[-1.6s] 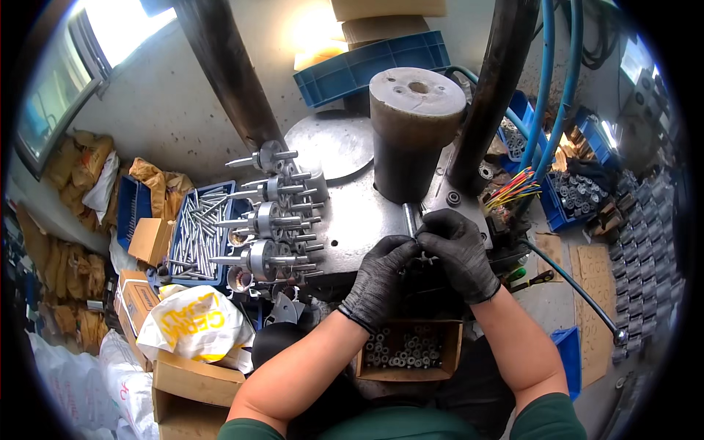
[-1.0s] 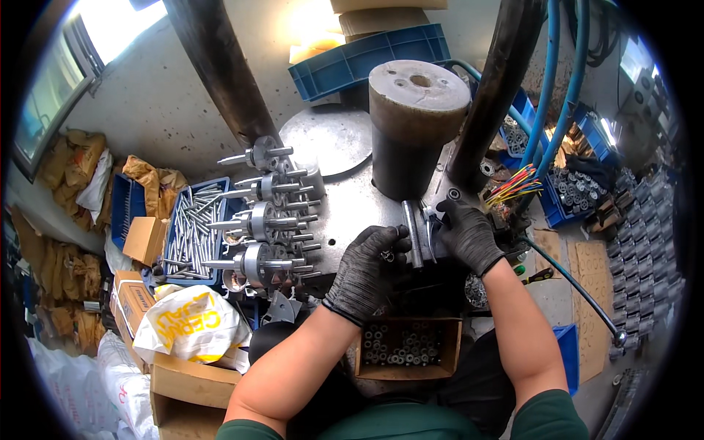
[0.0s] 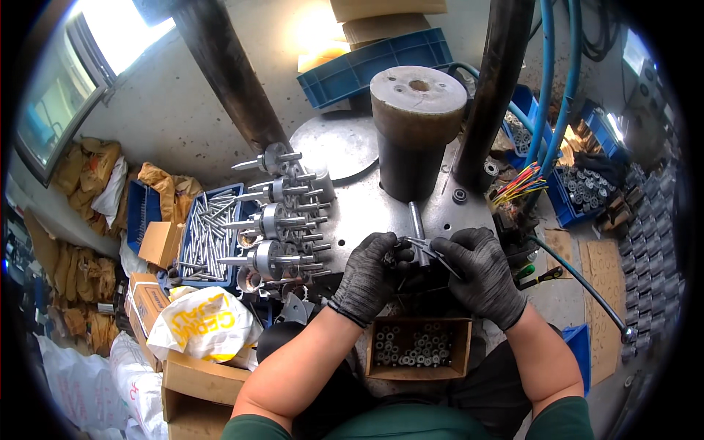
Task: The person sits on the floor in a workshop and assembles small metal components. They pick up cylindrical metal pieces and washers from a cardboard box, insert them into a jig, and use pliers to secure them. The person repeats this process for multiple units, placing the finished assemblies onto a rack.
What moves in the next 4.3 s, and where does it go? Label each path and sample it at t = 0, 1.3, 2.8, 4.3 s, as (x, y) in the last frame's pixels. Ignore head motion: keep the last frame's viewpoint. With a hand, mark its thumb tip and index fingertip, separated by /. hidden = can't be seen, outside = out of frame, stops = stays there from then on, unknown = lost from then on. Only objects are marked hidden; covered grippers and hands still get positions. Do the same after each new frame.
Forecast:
bent-nose metal circlip pliers: (427, 249) (365, 287) (361, 290) (471, 239)
handful of small retaining rings: (389, 260) (411, 264) hidden (416, 277)
left hand: (392, 236)/(396, 239) (425, 260)/(424, 245) (423, 250)/(423, 249) (439, 276)/(438, 267)
right hand: (459, 274)/(439, 244) (377, 312)/(370, 287) (370, 305)/(359, 287) (450, 274)/(455, 249)

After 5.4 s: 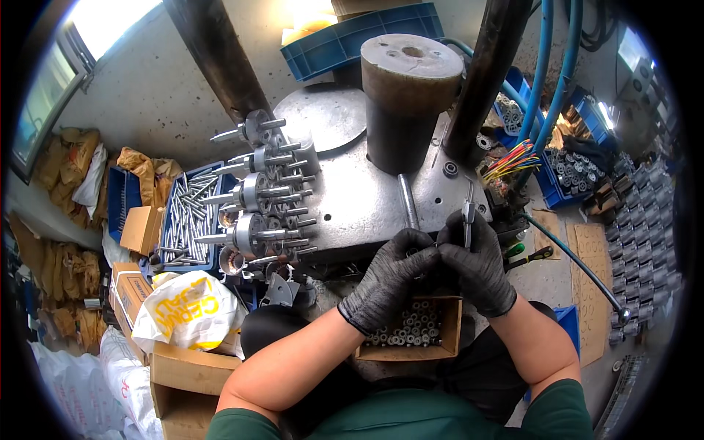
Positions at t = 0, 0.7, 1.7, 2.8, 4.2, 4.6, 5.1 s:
bent-nose metal circlip pliers: (469, 216) (461, 224) (455, 231) (432, 225) (357, 262) (341, 257) (330, 267)
left hand: (436, 254)/(433, 246) (428, 258)/(428, 242) (436, 255)/(432, 246) (392, 221)/(394, 227) (421, 295)/(427, 287) (408, 288)/(415, 280) (414, 284)/(422, 278)
right hand: (443, 251)/(448, 223) (440, 253)/(448, 234) (441, 251)/(449, 233) (444, 268)/(441, 214) (359, 292)/(351, 251) (353, 291)/(337, 255) (338, 301)/(322, 274)

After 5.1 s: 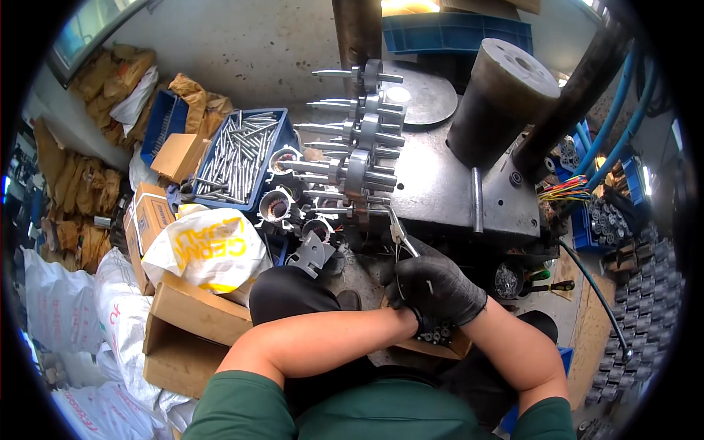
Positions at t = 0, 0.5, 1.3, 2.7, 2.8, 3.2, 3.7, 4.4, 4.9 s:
bent-nose metal circlip pliers: (399, 234) (493, 224) (488, 252) (414, 225) (414, 225) (407, 223) (402, 222) (481, 221) (497, 248)
left hand: (453, 277)/(460, 273) (469, 259)/(469, 249) (460, 234)/(454, 237) (450, 260)/(461, 263) (450, 259)/(461, 263) (448, 257)/(461, 262) (447, 255)/(459, 262) (469, 249)/(469, 248) (459, 240)/(460, 234)
right hand: (402, 269)/(385, 240) (486, 280)/(494, 213) (512, 273)/(503, 241) (417, 258)/(416, 213) (417, 259)/(415, 214) (406, 259)/(408, 212) (400, 261)/(405, 209) (472, 272)/(480, 209) (519, 269)/(512, 235)

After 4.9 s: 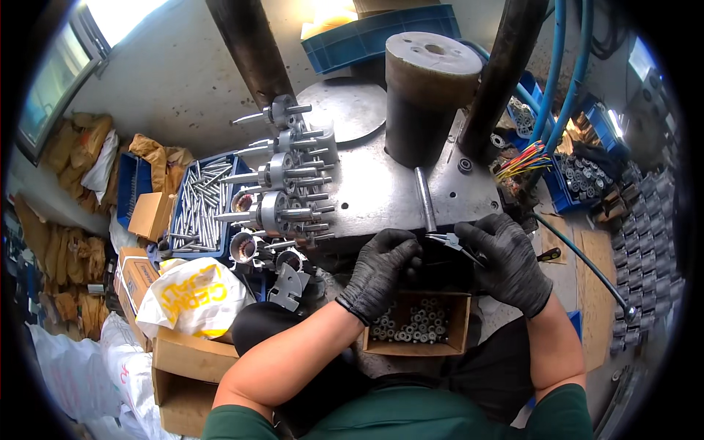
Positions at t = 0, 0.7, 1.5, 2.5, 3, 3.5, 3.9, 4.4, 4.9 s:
bent-nose metal circlip pliers: (453, 243) (455, 228) (445, 243) (446, 232) (438, 240) (417, 235) (356, 239) (350, 239) (350, 250)
handful of small retaining rings: hidden (414, 266) (416, 277) (393, 249) (396, 253) (400, 258) hidden hidden hidden
left hand: (414, 244)/(415, 237) (439, 265)/(438, 259) (422, 258)/(430, 256) (402, 224)/(403, 228) (404, 229)/(403, 232) (404, 236)/(409, 232) (406, 242)/(424, 241) (410, 250)/(422, 249) (422, 252)/(427, 249)
right hand: (483, 258)/(465, 227) (449, 260)/(449, 240) (449, 269)/(447, 248) (477, 256)/(459, 221) (470, 256)/(450, 229) (430, 267)/(420, 226) (370, 274)/(358, 224) (358, 276)/(348, 222) (341, 313)/(344, 249)

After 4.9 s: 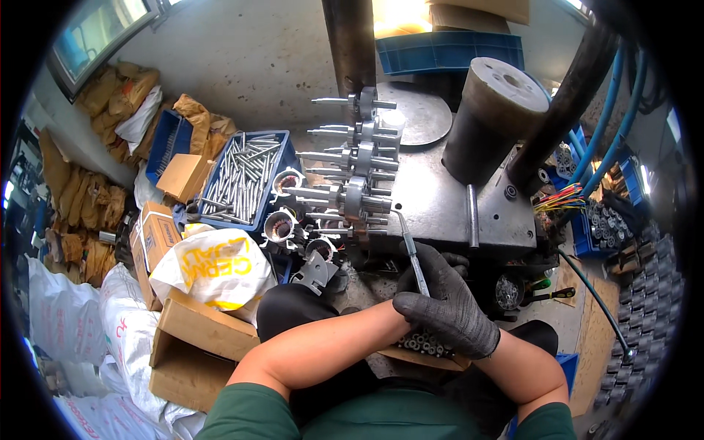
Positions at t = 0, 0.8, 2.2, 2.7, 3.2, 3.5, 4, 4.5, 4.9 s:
bent-nose metal circlip pliers: (411, 247) (497, 249) (484, 258) (485, 259) (455, 231) (415, 209) (415, 203) (409, 206) (438, 207)
left hand: (461, 264)/(464, 263) (454, 243)/(454, 236) (457, 246)/(455, 247) (457, 251)/(453, 246) (454, 252)/(462, 251) (448, 262)/(455, 262) (451, 257)/(463, 257) (443, 275)/(452, 269) (455, 249)/(462, 248)
right hand: (397, 306)/(401, 247) (491, 289)/(506, 241) (498, 280)/(499, 247) (507, 277)/(499, 247) (456, 267)/(459, 225) (417, 248)/(416, 203) (411, 243)/(407, 196) (401, 252)/(395, 212) (439, 255)/(424, 228)

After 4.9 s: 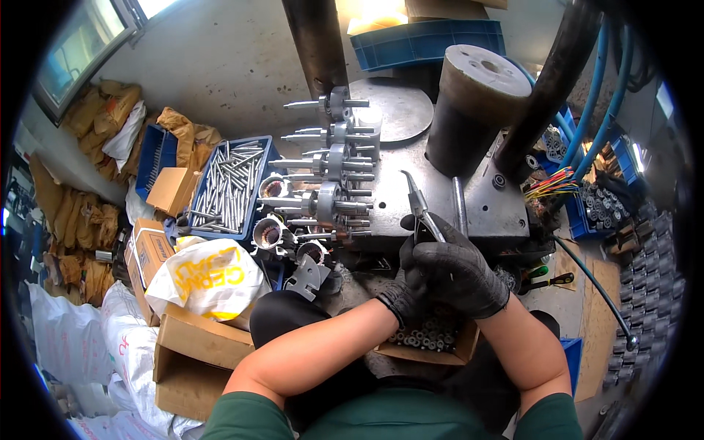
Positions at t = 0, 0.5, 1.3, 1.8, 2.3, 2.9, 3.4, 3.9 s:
bent-nose metal circlip pliers: (419, 205) (486, 231) (491, 246) (471, 263) (502, 248) (498, 250) (498, 241) (471, 247)
left hand: (444, 245)/(451, 243) (455, 256)/(454, 252) (471, 269)/(472, 265) (474, 278)/(474, 277) (476, 276)/(474, 272) (468, 271)/(472, 266) (466, 254)/(466, 254) (443, 227)/(441, 231)
right hand: (423, 255)/(408, 227) (468, 270)/(473, 241) (478, 276)/(482, 257) (478, 290)/(479, 266) (485, 280)/(488, 262) (485, 283)/(487, 264) (482, 272)/(487, 238) (491, 272)/(488, 239)

